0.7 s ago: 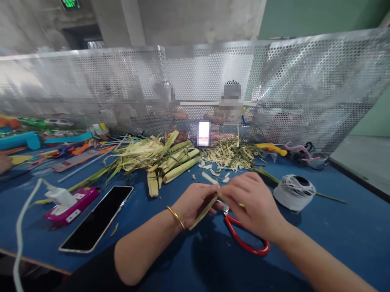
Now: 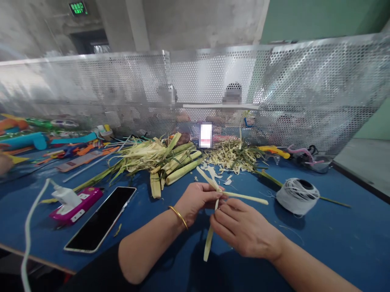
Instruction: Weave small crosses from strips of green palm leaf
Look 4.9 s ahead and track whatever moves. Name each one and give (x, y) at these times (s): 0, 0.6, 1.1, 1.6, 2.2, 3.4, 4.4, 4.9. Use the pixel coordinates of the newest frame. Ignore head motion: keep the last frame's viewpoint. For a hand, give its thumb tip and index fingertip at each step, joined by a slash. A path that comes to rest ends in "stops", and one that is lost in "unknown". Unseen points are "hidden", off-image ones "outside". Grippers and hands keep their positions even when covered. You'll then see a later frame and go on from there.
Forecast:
woven palm leaf strips: (219, 192) (218, 189) (224, 198) (225, 199) (229, 207) (218, 193) (215, 189) (218, 195)
left hand: (228, 195)/(225, 191) (226, 190)/(224, 191) (231, 197)/(228, 203) (232, 193)/(230, 205) (238, 210)/(234, 216) (227, 190)/(223, 191) (223, 183)/(219, 194) (228, 193)/(224, 203)
right hand: (217, 225)/(210, 222) (225, 188)/(227, 199) (227, 186)/(233, 196) (236, 176)/(240, 193) (225, 187)/(227, 195) (221, 200)/(224, 211) (229, 197)/(233, 210) (227, 193)/(224, 200)

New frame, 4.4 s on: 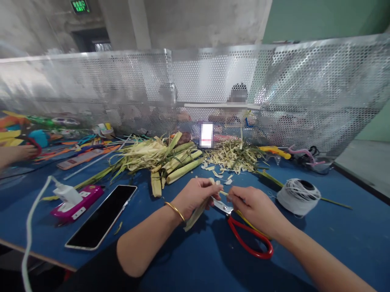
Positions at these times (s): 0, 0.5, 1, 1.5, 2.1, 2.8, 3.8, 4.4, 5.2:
woven palm leaf strips: (216, 188) (218, 194) (222, 198) (225, 205) (216, 188) (215, 186) (215, 189) (217, 189) (213, 191)
left hand: (224, 182)/(220, 193) (229, 193)/(224, 202) (231, 195)/(225, 205) (239, 205)/(229, 217) (221, 183)/(222, 192) (222, 184)/(222, 185) (219, 183)/(218, 188) (221, 190)/(221, 188) (223, 194)/(224, 189)
right hand: (229, 197)/(233, 209) (228, 193)/(224, 200) (226, 191)/(224, 201) (223, 189)/(230, 197) (234, 183)/(233, 187) (224, 194)/(225, 199) (228, 200)/(232, 211) (230, 199)/(236, 210) (232, 193)/(235, 204)

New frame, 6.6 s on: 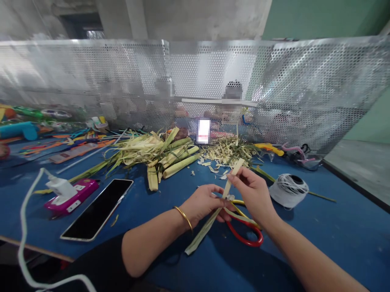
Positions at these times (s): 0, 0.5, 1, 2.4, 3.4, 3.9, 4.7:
woven palm leaf strips: (224, 200) (225, 200) (219, 195) (218, 190) (216, 190) (222, 189) (220, 189)
left hand: (237, 205)/(229, 198) (239, 207)/(232, 210) (231, 196)/(230, 202) (226, 185)/(219, 188) (221, 184)/(219, 186) (229, 198)/(229, 199) (226, 190)/(222, 188)
right hand: (228, 175)/(230, 181) (227, 174)/(228, 181) (229, 176)/(230, 182) (219, 183)/(222, 192) (221, 198)/(216, 199) (225, 186)/(230, 193) (222, 184)/(226, 192)

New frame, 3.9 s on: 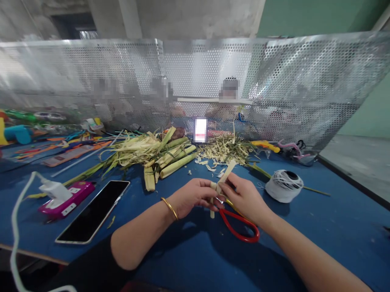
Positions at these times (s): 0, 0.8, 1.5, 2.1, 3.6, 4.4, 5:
woven palm leaf strips: (218, 187) (216, 188) (219, 195) (211, 181) (216, 183) (218, 187) (219, 188)
left hand: (224, 196)/(225, 197) (222, 187)/(218, 186) (223, 196)/(217, 188) (217, 179)/(211, 182) (220, 183)/(215, 181) (223, 187)/(215, 182) (225, 190)/(219, 185)
right hand: (221, 184)/(226, 191) (218, 182)/(223, 190) (219, 186)/(221, 193) (224, 183)/(228, 185) (226, 183)/(232, 194) (224, 184)/(229, 194) (223, 185)/(221, 180)

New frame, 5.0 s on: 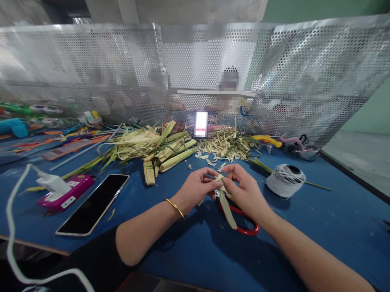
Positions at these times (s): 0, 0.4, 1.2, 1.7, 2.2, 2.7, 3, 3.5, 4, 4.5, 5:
woven palm leaf strips: (220, 182) (223, 195) (221, 187) (224, 196) (228, 193) (231, 202) (228, 198) (217, 182) (211, 175) stops
left hand: (226, 184)/(220, 179) (228, 196)/(225, 194) (224, 189)/(219, 181) (227, 199)/(223, 182) (232, 196)/(230, 198) (239, 209)/(230, 217) (236, 201)/(228, 209) (225, 181)/(219, 189) (218, 172)/(216, 178) (221, 181)/(218, 178) (216, 175)/(216, 172)
right hand: (224, 179)/(221, 174) (216, 183)/(226, 193) (220, 183)/(224, 186) (217, 187)/(225, 194) (225, 172)/(231, 181) (230, 167)/(230, 174) (232, 166)/(233, 171) (225, 186)/(229, 194) (225, 184)/(217, 181) (214, 195)/(208, 192) (212, 202)/(203, 198)

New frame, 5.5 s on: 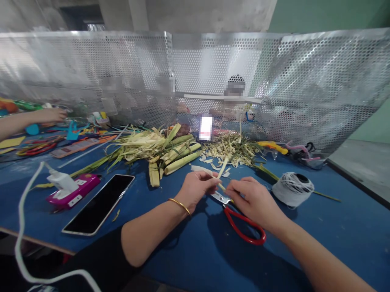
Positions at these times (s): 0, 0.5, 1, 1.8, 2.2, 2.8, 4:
woven palm leaf strips: (218, 181) (230, 202) (231, 200) (225, 183) (224, 182) (223, 188) (228, 195)
left hand: (226, 181)/(220, 179) (237, 200)/(238, 208) (238, 202)/(235, 209) (225, 181)/(228, 181) (227, 184)/(225, 178) (228, 183)/(223, 182) (238, 194)/(237, 201)
right hand: (227, 190)/(230, 200) (224, 188)/(224, 195) (232, 179)/(232, 185) (238, 181)/(237, 185) (220, 191)/(226, 197) (223, 194)/(227, 205) (229, 181)/(228, 189)

